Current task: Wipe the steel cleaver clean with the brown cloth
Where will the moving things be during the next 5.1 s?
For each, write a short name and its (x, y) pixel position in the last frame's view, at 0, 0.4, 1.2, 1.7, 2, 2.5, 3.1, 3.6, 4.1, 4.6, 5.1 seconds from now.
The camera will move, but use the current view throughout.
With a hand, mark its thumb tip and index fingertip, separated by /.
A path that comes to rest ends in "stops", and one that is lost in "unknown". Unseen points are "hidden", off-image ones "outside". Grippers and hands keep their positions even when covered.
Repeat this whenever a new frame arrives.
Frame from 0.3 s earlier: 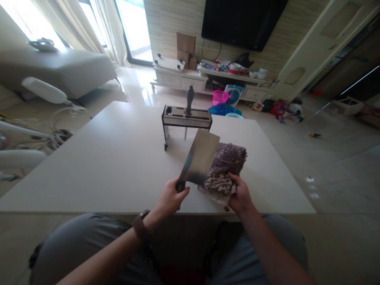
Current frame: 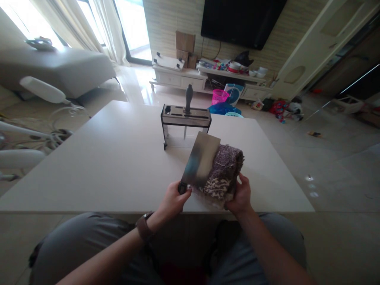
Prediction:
steel cleaver with black handle: (198, 164) (202, 163) (207, 169) (207, 172) (207, 179) (206, 177) (207, 180) (204, 181) (206, 180) (205, 173) (204, 164)
brown fluffy cloth: hidden (216, 182) (232, 175) (221, 180) (235, 173) (226, 177) (242, 172) (235, 175) (237, 173) (221, 179) (210, 187)
left hand: (193, 189)/(184, 194) (193, 190)/(187, 195) (194, 193)/(189, 197) (195, 198)/(191, 200) (190, 198)/(186, 200) (192, 197)/(186, 199) (189, 198)/(185, 200) (187, 195)/(185, 198) (191, 196)/(187, 198) (194, 195)/(190, 198) (194, 198)/(194, 198)

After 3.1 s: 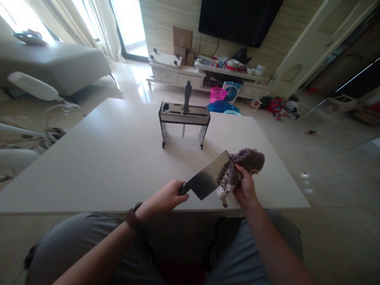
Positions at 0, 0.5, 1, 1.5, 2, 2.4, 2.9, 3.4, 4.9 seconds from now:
steel cleaver with black handle: (206, 178) (203, 179) (205, 178) (204, 171) (203, 162) (201, 164) (198, 163) (200, 161) (204, 162)
brown fluffy cloth: (240, 169) (233, 173) (235, 170) (220, 176) (209, 185) (212, 180) stops
left hand: (188, 196)/(184, 198) (186, 193)/(184, 196) (190, 194)/(186, 196) (193, 193)/(189, 196) (193, 196)/(193, 196) (192, 194)/(191, 193) (194, 190)/(189, 191) (194, 192)/(191, 191) (197, 196)/(193, 198)
right hand: (233, 165)/(234, 162) (226, 169)/(228, 166) (229, 167)/(230, 164) (211, 175)/(214, 169) (198, 187)/(203, 180) (201, 183)/(205, 175) (200, 185)/(203, 177) (204, 182)/(206, 175) (200, 184)/(205, 176)

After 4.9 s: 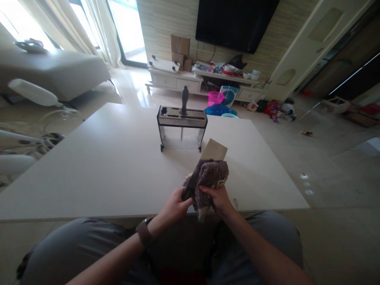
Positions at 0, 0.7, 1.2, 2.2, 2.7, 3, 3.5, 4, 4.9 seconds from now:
steel cleaver with black handle: (202, 165) (200, 162) (203, 169) (204, 173) (203, 174) (207, 174) (204, 181) (202, 178) (205, 175)
brown fluffy cloth: (210, 182) (220, 176) (215, 180) (219, 176) (219, 177) (225, 175) (235, 171) (223, 175) (224, 176)
left hand: (196, 198)/(192, 201) (188, 189)/(180, 192) (194, 198)/(189, 200) (191, 198)/(187, 200) (192, 198)/(187, 200) (197, 197)/(190, 199) (192, 196)/(185, 200) (194, 196)/(188, 199) (198, 199)/(192, 200)
right hand: (199, 187)/(203, 179) (207, 182)/(213, 172) (204, 183)/(209, 174) (212, 177)/(215, 172) (211, 178)/(214, 173) (218, 175)/(221, 170) (228, 168)/(230, 164) (216, 174)/(218, 171) (216, 175)/(218, 171)

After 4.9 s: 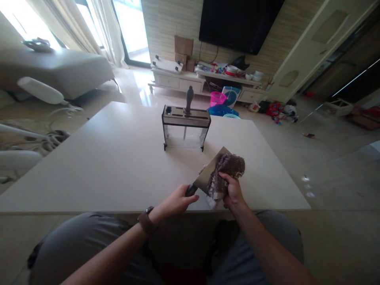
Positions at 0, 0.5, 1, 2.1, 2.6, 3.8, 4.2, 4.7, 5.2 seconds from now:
steel cleaver with black handle: (208, 174) (208, 179) (206, 181) (206, 176) (206, 169) (202, 163) (204, 164) (200, 159) (206, 165)
brown fluffy cloth: (226, 175) (236, 172) (238, 170) (229, 174) (221, 176) (217, 178) (211, 182) (222, 175) (214, 181)
left hand: (200, 197)/(195, 198) (198, 198)/(190, 200) (194, 198)/(185, 200) (196, 195)/(188, 199) (198, 193)/(189, 197) (196, 189)/(191, 191) (200, 194)/(196, 197) (192, 185)/(188, 187) (200, 194)/(197, 195)
right hand: (218, 173)/(220, 170) (229, 167)/(230, 165) (230, 168)/(232, 164) (220, 173)/(224, 169) (212, 177)/(215, 171) (206, 181)/(210, 174) (201, 185)/(204, 179) (211, 179)/(216, 170) (204, 184)/(207, 177)

